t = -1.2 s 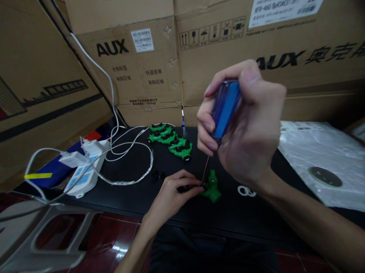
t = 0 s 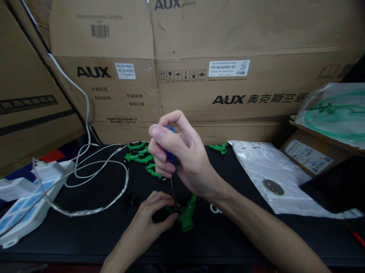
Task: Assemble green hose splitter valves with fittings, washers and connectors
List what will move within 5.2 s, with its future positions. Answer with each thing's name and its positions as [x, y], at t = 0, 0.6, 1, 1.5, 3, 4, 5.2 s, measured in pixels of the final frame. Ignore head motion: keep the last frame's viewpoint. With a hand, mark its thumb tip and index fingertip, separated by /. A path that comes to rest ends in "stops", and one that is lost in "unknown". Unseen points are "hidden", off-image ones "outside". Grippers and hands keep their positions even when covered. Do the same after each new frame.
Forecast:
blue-handled screwdriver: [171, 154] [168, 151] [168, 154] [166, 162] [170, 160] [147, 158] [173, 139]
right hand: [154, 129]/[161, 133] [164, 119]/[154, 137] [160, 124]/[161, 133] [146, 133]/[170, 136] [160, 137]/[165, 167] [135, 127]/[130, 155] [149, 118]/[149, 137]

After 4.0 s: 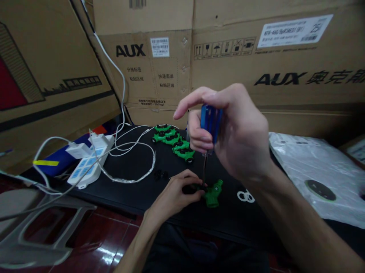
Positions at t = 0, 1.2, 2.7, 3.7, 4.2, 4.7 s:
blue-handled screwdriver: [210, 127] [230, 112] [204, 128] [215, 117] hidden hidden
green Y-shaped splitter body: [213, 196] [211, 197] [212, 198] [207, 201] [211, 197] [209, 195]
left hand: [203, 193]/[207, 187] [204, 192]/[208, 189] [206, 194]/[208, 189] [205, 193]/[206, 188] [206, 195]/[210, 185] [165, 182]/[170, 172]
right hand: [200, 91]/[193, 122] [206, 87]/[202, 108] [196, 93]/[196, 116] [202, 92]/[203, 116] unknown

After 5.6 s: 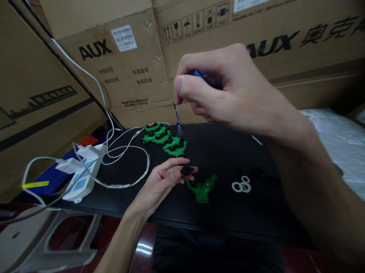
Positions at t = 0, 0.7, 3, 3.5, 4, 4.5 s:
blue-handled screwdriver: [202, 78] [197, 93] hidden [262, 204] [225, 180] [224, 180]
green Y-shaped splitter body: [202, 191] [202, 191] [204, 190] [204, 190] [207, 185] [203, 185]
black valve lever: [186, 170] [186, 165] [189, 184] [198, 187] [197, 186] [194, 185]
left hand: [182, 171]/[189, 162] [185, 165]/[187, 163] [203, 187]/[206, 177] [210, 187]/[213, 179] [205, 188]/[208, 179] [202, 187]/[205, 176]
right hand: [173, 84]/[179, 107] [169, 96]/[184, 117] unknown

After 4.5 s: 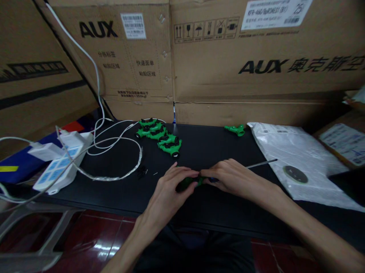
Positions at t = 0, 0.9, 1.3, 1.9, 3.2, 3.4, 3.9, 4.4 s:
blue-handled screwdriver: [214, 180] [220, 163] [215, 143] [207, 132] hidden hidden [245, 101] hidden
green Y-shaped splitter body: [195, 183] [187, 186] [187, 186] [190, 186] [192, 182] stops
small metal screw: [155, 174] [171, 168] [180, 165] hidden [197, 174] [197, 176] stops
left hand: [194, 184]/[199, 174] [155, 172]/[158, 174] [174, 166]/[181, 166] [194, 175]/[200, 175] [193, 180]/[198, 172] [195, 180]/[197, 177] stops
right hand: [208, 181]/[200, 178] [206, 166]/[196, 157] [188, 149]/[185, 145] [167, 138]/[169, 141] unknown

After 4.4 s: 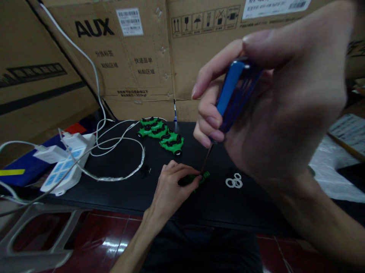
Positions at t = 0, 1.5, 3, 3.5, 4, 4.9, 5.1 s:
blue-handled screwdriver: hidden [208, 102] [203, 106] [203, 110] [205, 110] [215, 95] [202, 106]
left hand: [198, 177]/[200, 175] [198, 179]/[199, 174] [199, 179]/[197, 174] [198, 179]/[197, 174] [199, 179]/[197, 173] [199, 178]/[188, 165] [199, 177]/[187, 163]

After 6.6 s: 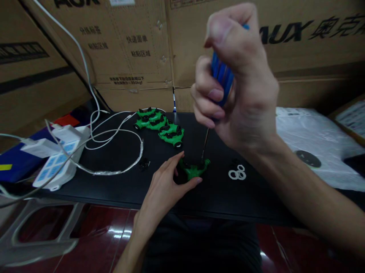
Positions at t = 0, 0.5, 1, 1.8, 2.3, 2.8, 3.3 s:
blue-handled screwdriver: [222, 76] [214, 85] hidden [239, 66] hidden [233, 65] [216, 46]
left hand: [197, 178]/[184, 152] [197, 176]/[184, 152] [197, 177]/[185, 152] [196, 176]/[186, 153] [196, 178]/[188, 155] [196, 178]/[188, 156] [194, 180]/[187, 159]

